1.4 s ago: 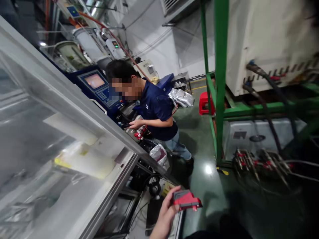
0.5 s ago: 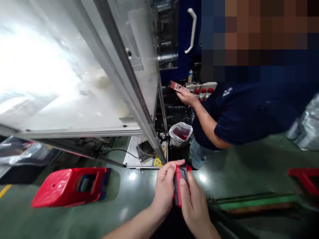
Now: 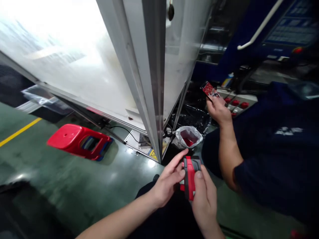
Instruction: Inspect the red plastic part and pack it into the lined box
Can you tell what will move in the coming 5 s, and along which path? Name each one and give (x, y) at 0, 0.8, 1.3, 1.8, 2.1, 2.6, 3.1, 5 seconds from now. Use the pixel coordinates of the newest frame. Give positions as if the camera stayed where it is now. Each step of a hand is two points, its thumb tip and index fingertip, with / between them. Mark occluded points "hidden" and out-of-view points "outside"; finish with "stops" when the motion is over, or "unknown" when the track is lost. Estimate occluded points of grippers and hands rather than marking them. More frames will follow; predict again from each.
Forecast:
red and black plastic housing: (191, 177) (210, 165) (210, 169) (209, 171) (202, 164) (204, 165) (206, 169) (200, 186)
left hand: (187, 172)/(188, 150) (202, 162)/(195, 146) (209, 168)/(197, 151) (210, 171)/(197, 153) (218, 183)/(187, 149) (219, 180)/(196, 152) (219, 186)/(195, 152) (180, 166)/(190, 166)

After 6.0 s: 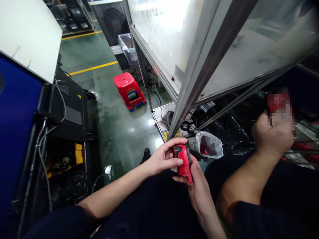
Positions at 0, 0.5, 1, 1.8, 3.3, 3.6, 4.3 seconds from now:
red and black plastic housing: (182, 161) (186, 160) (179, 150) (137, 127) (80, 52) (84, 40) (119, 24)
left hand: (185, 163)/(187, 142) (187, 156)/(187, 140) (182, 158)/(173, 127) (140, 141)/(119, 108) (77, 46)/(83, 52) (81, 34)/(88, 39) (117, 22)/(121, 26)
right hand: (194, 163)/(186, 153) (191, 169)/(192, 150) (194, 158)/(193, 145) (148, 133)/(148, 131) (79, 48)/(85, 52) (84, 38)/(91, 41) (122, 21)/(119, 25)

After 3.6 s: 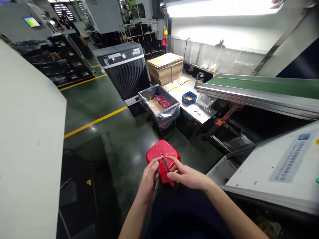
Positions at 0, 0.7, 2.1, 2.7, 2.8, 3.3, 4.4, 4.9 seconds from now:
red and black plastic housing: (164, 171) (183, 98) (197, 71) (207, 66) (209, 65) (209, 69) (141, 94) (107, 109)
left hand: (159, 162)/(163, 158) (177, 94)/(181, 97) (199, 64)/(203, 66) (207, 65)/(211, 62) (208, 65)/(211, 62) (209, 69)/(212, 67) (135, 89)/(137, 95) (106, 107)/(107, 110)
right hand: (170, 175)/(168, 157) (183, 91)/(178, 96) (195, 76)/(202, 75) (209, 65)/(211, 70) (211, 64)/(212, 70) (216, 70)/(212, 73) (144, 96)/(143, 96) (111, 108)/(111, 109)

